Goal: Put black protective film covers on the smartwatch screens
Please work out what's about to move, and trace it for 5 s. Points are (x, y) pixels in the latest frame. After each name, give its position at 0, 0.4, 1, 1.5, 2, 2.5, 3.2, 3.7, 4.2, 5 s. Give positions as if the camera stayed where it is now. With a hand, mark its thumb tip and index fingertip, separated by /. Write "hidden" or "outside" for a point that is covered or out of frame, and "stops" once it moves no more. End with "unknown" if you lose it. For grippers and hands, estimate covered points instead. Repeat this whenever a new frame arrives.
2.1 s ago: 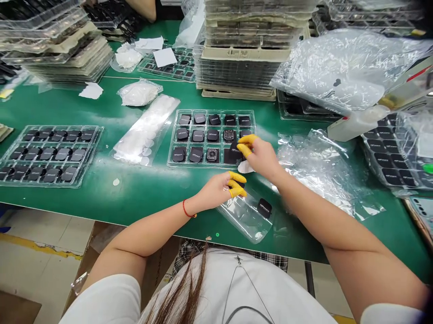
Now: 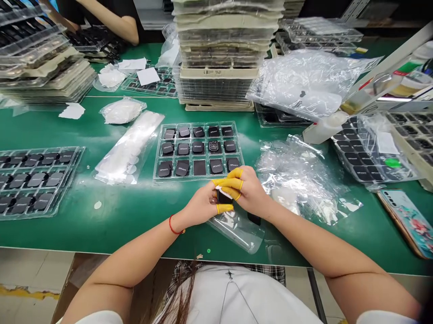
black smartwatch body: (224, 195) (219, 186) (212, 181) (211, 180) (207, 176) (225, 194) (224, 194) (228, 194) (200, 166) (200, 166)
black smartwatch body: (214, 147) (214, 147) (214, 147) (214, 147) (214, 147) (214, 147) (214, 147) (214, 147) (214, 147) (221, 191)
black protective film cover: (254, 218) (254, 218) (246, 176) (242, 175) (244, 180) (227, 194) (226, 194) (228, 194) (200, 166) (200, 166)
clear plastic backing sheet: (238, 230) (238, 230) (229, 200) (224, 199) (227, 201) (236, 218) (236, 220) (236, 229) (239, 226) (238, 221)
small white wiping cloth: (222, 188) (237, 165) stops
left hand: (233, 208)/(229, 188) (230, 199)/(222, 177) (212, 180)/(219, 179) (209, 179)/(219, 179) (215, 178)/(215, 174) (232, 206)/(232, 182) (232, 205)/(231, 182) (233, 207)/(233, 185) (231, 207)/(234, 195) (233, 201)/(225, 172)
right hand: (221, 193)/(216, 195) (235, 170)/(232, 164) (251, 173)/(243, 168) (247, 172)/(240, 170) (251, 172)/(251, 173) (227, 188)/(228, 189) (227, 186)/(228, 187) (222, 197)/(221, 179) (204, 154)/(201, 155) (229, 193)/(219, 190)

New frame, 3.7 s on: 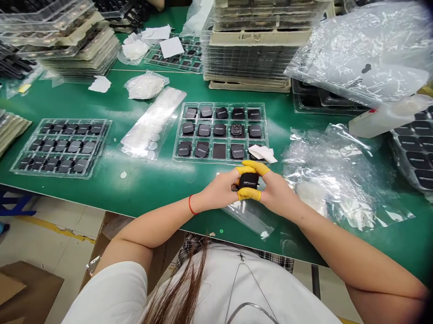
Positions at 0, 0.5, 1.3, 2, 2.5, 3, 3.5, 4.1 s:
black smartwatch body: (248, 181) (219, 150) stops
black smartwatch body: (237, 131) (237, 131) (240, 177) (244, 179) (239, 179) (238, 181) (228, 173) (227, 166)
black protective film cover: (249, 181) (219, 150) stops
clear plastic backing sheet: (252, 216) (254, 214) (255, 209) (256, 203) (252, 205) (249, 207) (244, 217) (250, 213)
small white wiping cloth: (262, 154) (262, 154) (262, 154) (257, 151) (243, 172) (238, 177) (264, 144) (264, 144)
left hand: (253, 194)/(255, 172) (250, 194)/(254, 182) (254, 188)/(247, 158) (253, 193)/(250, 171) (248, 191)/(248, 170) (249, 192)/(250, 171) (240, 180)/(227, 159) (240, 176)/(230, 154)
right hand: (242, 183)/(242, 165) (225, 137)/(222, 138) (250, 180)/(239, 176) (267, 150)/(264, 144) (242, 177)/(239, 177) (247, 172)/(243, 173) (235, 190)/(225, 177) (248, 173)/(236, 173)

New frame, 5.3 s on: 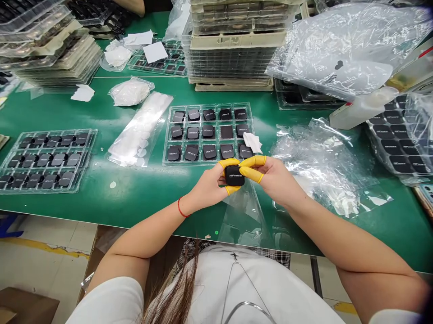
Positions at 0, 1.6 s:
black smartwatch body: (233, 176) (226, 135)
black protective film cover: (235, 176) (226, 135)
left hand: (240, 187)/(240, 165) (69, 286)/(68, 280)

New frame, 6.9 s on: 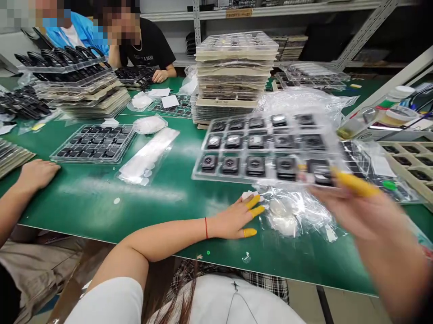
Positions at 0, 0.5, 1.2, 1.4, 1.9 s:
clear tray of face-down watches: (265, 148) (212, 162) stops
black smartwatch body: (321, 172) (241, 179) (227, 195) (228, 197) (228, 199)
left hand: (255, 232)/(263, 209) (239, 217)/(247, 209) (238, 201)/(232, 186) (238, 206)/(230, 181) (238, 209)/(234, 191)
right hand: (306, 172)/(289, 168) (252, 176)/(250, 179) (236, 201)/(227, 201) (236, 193)/(228, 190) (240, 195)/(237, 198)

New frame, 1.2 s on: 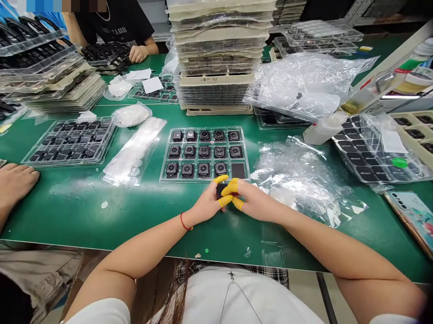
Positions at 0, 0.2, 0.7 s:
left hand: (234, 196)/(228, 179) (235, 202)/(225, 173) (235, 205)/(230, 185)
right hand: (232, 196)/(222, 196) (232, 187)/(223, 184) (236, 189)/(233, 193)

